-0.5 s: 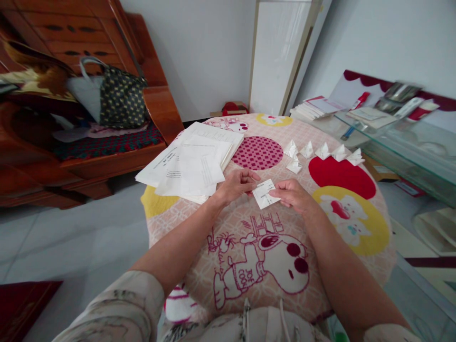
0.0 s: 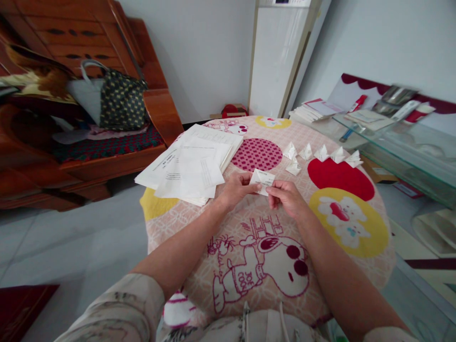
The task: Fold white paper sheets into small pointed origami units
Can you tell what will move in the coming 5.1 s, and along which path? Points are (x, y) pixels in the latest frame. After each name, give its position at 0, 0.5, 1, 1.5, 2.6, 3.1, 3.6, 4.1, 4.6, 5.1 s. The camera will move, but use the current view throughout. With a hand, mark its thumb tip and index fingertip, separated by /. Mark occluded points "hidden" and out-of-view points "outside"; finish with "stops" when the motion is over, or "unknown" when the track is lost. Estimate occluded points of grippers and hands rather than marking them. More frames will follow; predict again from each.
small folded white paper: (261, 181) (263, 185) (272, 200) (266, 197) stops
left hand: (265, 185)/(263, 184) (254, 187)/(253, 193) (269, 204)/(268, 205) (259, 203)/(261, 206) (253, 194)/(250, 199) (253, 194)/(251, 197) (252, 193)/(251, 197) (251, 193)/(249, 198) (252, 193)/(252, 196) (256, 198)/(263, 203)
right hand: (265, 189)/(269, 196) (271, 181)/(266, 185) (266, 194)/(264, 187) (274, 206)/(266, 205) (273, 197)/(276, 202) stops

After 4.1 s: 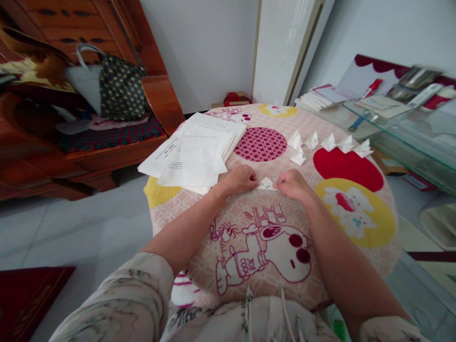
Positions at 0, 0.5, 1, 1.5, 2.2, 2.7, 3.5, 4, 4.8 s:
small folded white paper: (266, 184) (267, 184) (270, 184) (270, 184) (268, 184) (269, 180) (268, 180) (272, 181) (269, 172)
left hand: (254, 183)/(252, 188) (254, 183)/(254, 186) (259, 188)/(266, 193) (257, 188)/(268, 193) (260, 185)/(266, 182) (263, 185)/(263, 183) (265, 190)/(264, 193) (263, 190)/(260, 190) (264, 172)/(260, 174)
right hand: (276, 186)/(279, 192) (276, 186)/(278, 191) (276, 187)/(279, 190) (275, 188)/(277, 187) (274, 185)/(277, 185) (269, 184)/(274, 188) (267, 186)/(271, 192) (271, 185)/(278, 192) (269, 177)/(270, 183)

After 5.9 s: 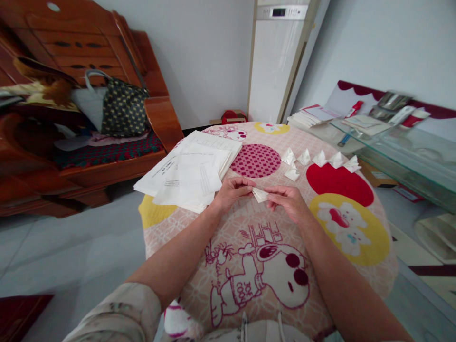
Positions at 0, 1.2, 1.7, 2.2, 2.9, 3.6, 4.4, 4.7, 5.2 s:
left hand: (255, 189)/(254, 186) (255, 190)/(255, 186) (256, 190)/(255, 187) (256, 191)/(256, 188) (256, 192)/(256, 188) (258, 195)/(257, 190) (260, 192)/(256, 195) stops
right hand: (267, 196)/(263, 191) (263, 200)/(260, 192) (267, 192)/(261, 196) (269, 190)/(264, 198) (269, 189)/(264, 197) (264, 198)/(263, 199) stops

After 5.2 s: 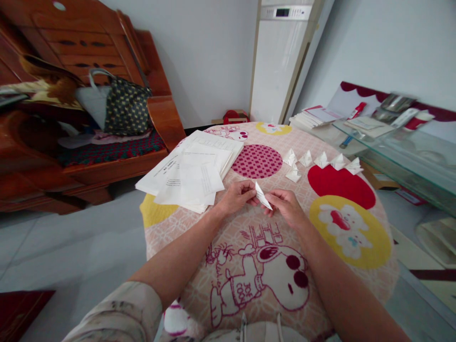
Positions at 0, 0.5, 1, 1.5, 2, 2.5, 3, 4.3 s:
left hand: (259, 193)/(257, 196) (260, 194)/(258, 197) (266, 195)/(260, 199) (259, 200)/(265, 198) (266, 197)/(269, 192) (263, 189)/(261, 196) (260, 190)/(255, 196) (267, 194)/(261, 200)
right hand: (265, 195)/(264, 203) (266, 194)/(263, 202) (266, 199)/(265, 202) (267, 196)/(262, 196) (274, 193)/(268, 190) (272, 194)/(265, 196) (269, 190)/(263, 200) (262, 198)/(264, 207)

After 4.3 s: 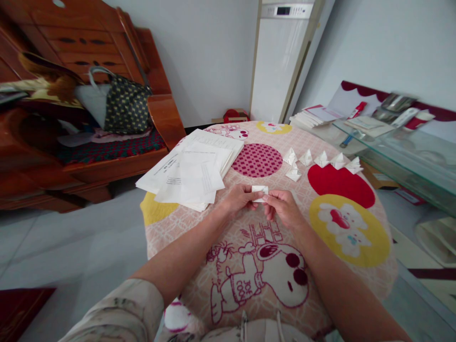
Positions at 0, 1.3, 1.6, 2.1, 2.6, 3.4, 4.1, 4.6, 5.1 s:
small folded white paper: (260, 194) (256, 199) (257, 198) (257, 204) (260, 211) stops
left hand: (267, 193)/(261, 199) (262, 190)/(257, 199) (262, 191)/(257, 192) (264, 195)/(260, 195) (267, 199)/(269, 202) (253, 212)/(258, 214) (254, 211)/(254, 214) (254, 206)/(253, 211) (255, 207)/(253, 211)
right hand: (262, 197)/(264, 205) (259, 202)/(262, 211) (261, 202)/(262, 210) (268, 202)/(261, 202) (266, 210)/(263, 217) (268, 217)/(266, 219) (267, 211)/(268, 221) (269, 208)/(265, 210) (270, 210)/(264, 210)

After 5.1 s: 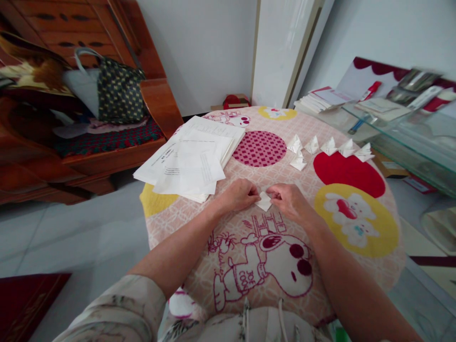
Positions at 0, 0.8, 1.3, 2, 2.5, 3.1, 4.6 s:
small folded white paper: (264, 201) (264, 201) (263, 200) (265, 201) (268, 191) (269, 188) (275, 190)
left hand: (257, 197)/(255, 202) (257, 197)/(255, 202) (254, 197)/(253, 202) (261, 197)/(259, 197) (266, 188)/(265, 188) (267, 185)/(265, 185) (268, 189)/(265, 194)
right hand: (273, 201)/(266, 200) (271, 198)/(269, 201) (269, 196)/(269, 201) (269, 197)/(271, 201) (278, 184)/(278, 191) stops

